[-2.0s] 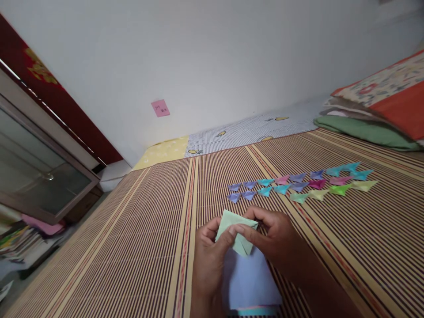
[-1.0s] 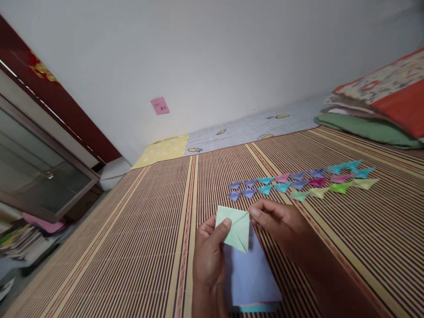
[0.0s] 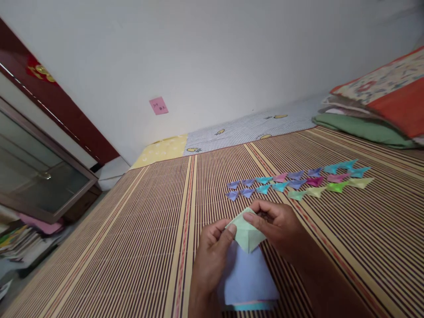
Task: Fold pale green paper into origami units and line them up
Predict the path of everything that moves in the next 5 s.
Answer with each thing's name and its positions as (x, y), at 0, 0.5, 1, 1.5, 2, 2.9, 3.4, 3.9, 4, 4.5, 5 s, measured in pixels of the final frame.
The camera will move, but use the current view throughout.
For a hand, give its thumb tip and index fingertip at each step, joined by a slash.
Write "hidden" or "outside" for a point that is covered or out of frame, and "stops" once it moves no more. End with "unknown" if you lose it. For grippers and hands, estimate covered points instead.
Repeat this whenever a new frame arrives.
pale green origami paper: (246, 231) (240, 232) (228, 219) (225, 205) (229, 208) (233, 219) (235, 218) (235, 221) (235, 222) (240, 227) (238, 224)
left hand: (235, 222)/(244, 231) (249, 230)/(240, 235) (233, 221)/(229, 215) (230, 212)/(222, 214) (229, 213)/(225, 210) (221, 218)/(230, 214) (237, 219)/(238, 226) (243, 222)/(243, 233) (242, 223)/(243, 234) (249, 228)/(248, 238) (245, 225)/(244, 235)
right hand: (242, 213)/(246, 223) (237, 218)/(241, 226) (243, 225)/(251, 233) (234, 215)/(239, 223) (247, 213)/(242, 200) (241, 220)/(239, 223) (240, 218)/(238, 225) (242, 216)/(241, 221) (242, 216)/(243, 221) (241, 216)/(248, 226) (241, 221)/(252, 231)

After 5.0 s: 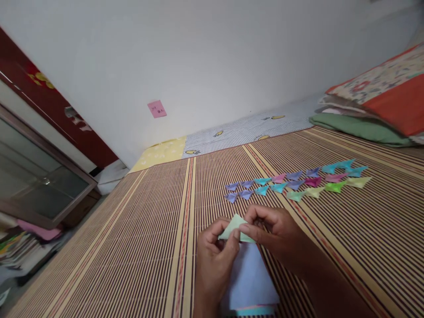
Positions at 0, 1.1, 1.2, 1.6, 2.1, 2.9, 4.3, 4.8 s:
pale green origami paper: (236, 228) (234, 215) (234, 216) (235, 217) (236, 217) (241, 213) (238, 217) (234, 221)
left hand: (243, 228)/(242, 238) (235, 222)/(232, 222) (233, 220)/(232, 225) (233, 219)/(228, 228) (234, 219)/(228, 227) (237, 222)/(226, 221) (227, 222)/(224, 228) (235, 222)/(220, 205)
right hand: (239, 225)/(250, 235) (243, 213)/(250, 225) (243, 213)/(250, 225) (243, 215)/(252, 227) (243, 216)/(253, 227) (248, 210)/(259, 223) (246, 215)/(258, 225) (241, 220)/(254, 231)

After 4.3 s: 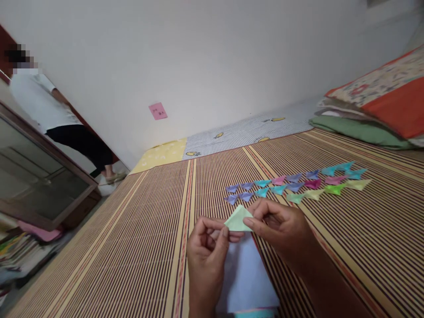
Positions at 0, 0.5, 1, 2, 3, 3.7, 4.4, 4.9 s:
pale green origami paper: (238, 219) (234, 223) (233, 223) (235, 235) (222, 222) (230, 223) (240, 225) (233, 225)
left hand: (228, 224)/(225, 230) (235, 224)/(221, 206) (236, 223)/(231, 222) (250, 236)/(242, 239) (225, 223)/(223, 228) (233, 224)/(231, 236) (235, 222)/(250, 245) (240, 229)/(244, 241)
right hand: (247, 217)/(258, 227) (241, 222)/(254, 233) (241, 221)/(253, 233) (240, 224)/(246, 235) (242, 218)/(244, 227) (235, 226)/(233, 233) (239, 216)/(243, 228) (235, 221)/(237, 229)

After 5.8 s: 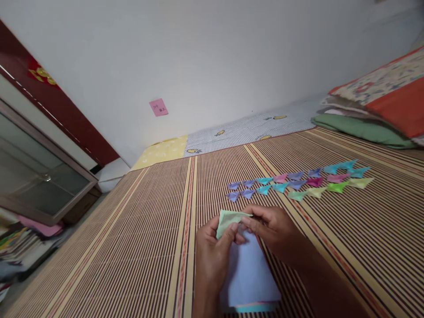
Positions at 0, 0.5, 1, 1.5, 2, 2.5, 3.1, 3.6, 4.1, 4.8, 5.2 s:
pale green origami paper: (230, 220) (237, 224) (243, 223) (241, 218) (242, 217) (232, 218) (230, 215) (234, 219) (233, 215) (233, 217) (243, 227)
left hand: (239, 221)/(242, 229) (245, 225)/(253, 244) (240, 221)/(243, 238) (249, 225)/(243, 221) (241, 222)/(236, 222) (236, 218)/(240, 224) (224, 221)/(227, 205) (230, 218)/(228, 205) (232, 219)/(230, 206) (233, 222)/(243, 224) (238, 224)/(247, 231)
right hand: (241, 218)/(242, 230) (237, 222)/(235, 226) (243, 215)/(247, 222) (243, 208)/(246, 216) (242, 206)/(236, 212) (234, 209)/(236, 215) (237, 214)/(230, 214) (242, 214)/(234, 213) (240, 210)/(237, 211) (240, 210)/(236, 212) (239, 212)/(239, 221)

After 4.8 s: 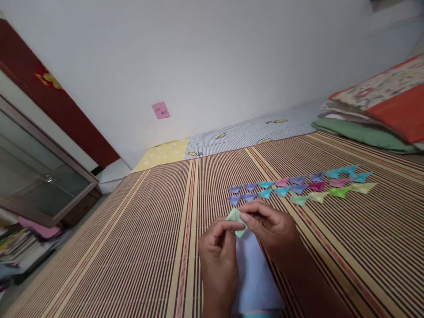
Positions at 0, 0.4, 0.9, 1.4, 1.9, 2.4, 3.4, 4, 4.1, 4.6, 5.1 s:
pale green origami paper: (236, 221) (246, 232) (251, 239) (245, 228) (232, 220) (231, 222) (230, 228) (228, 216) (228, 215) (230, 211) (234, 221)
left hand: (235, 226)/(245, 229) (240, 229)/(250, 236) (246, 242)/(251, 228) (248, 240)/(242, 225) (234, 228)/(229, 217) (227, 225)/(229, 222) (227, 222)/(229, 231) (225, 229)/(229, 212) (223, 228)/(228, 210) (227, 229)/(232, 206) (233, 223)/(239, 221)
right hand: (242, 214)/(238, 217) (242, 216)/(242, 226) (244, 214)/(248, 226) (249, 204)/(241, 203) (242, 222)/(239, 217) (239, 223)/(236, 220) (234, 220)/(239, 229) (241, 218)/(233, 213) (242, 216)/(236, 212) (240, 214)/(242, 222) (242, 214)/(234, 209)

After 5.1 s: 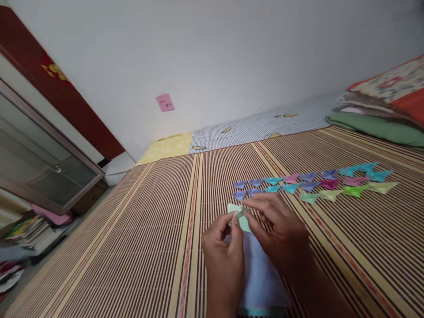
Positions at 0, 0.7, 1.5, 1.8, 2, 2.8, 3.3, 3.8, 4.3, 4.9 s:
pale green origami paper: (240, 216) (238, 220) (237, 218) (236, 216) (236, 216) (235, 216) (233, 216) stops
left hand: (239, 218)/(245, 216) (241, 218)/(247, 217) (238, 218)/(239, 212) (237, 217)/(239, 211) (237, 216)/(238, 211) (237, 218)/(240, 212) (239, 220)/(237, 211) (238, 220)/(237, 210) stops
right hand: (249, 209)/(241, 204) (245, 216)/(240, 218) (247, 216)/(241, 222) (246, 217)/(241, 222) (246, 217)/(242, 222) (245, 218)/(239, 218) (245, 222)/(237, 220) (243, 221)/(236, 222) (242, 223)/(235, 229) (241, 221)/(236, 223)

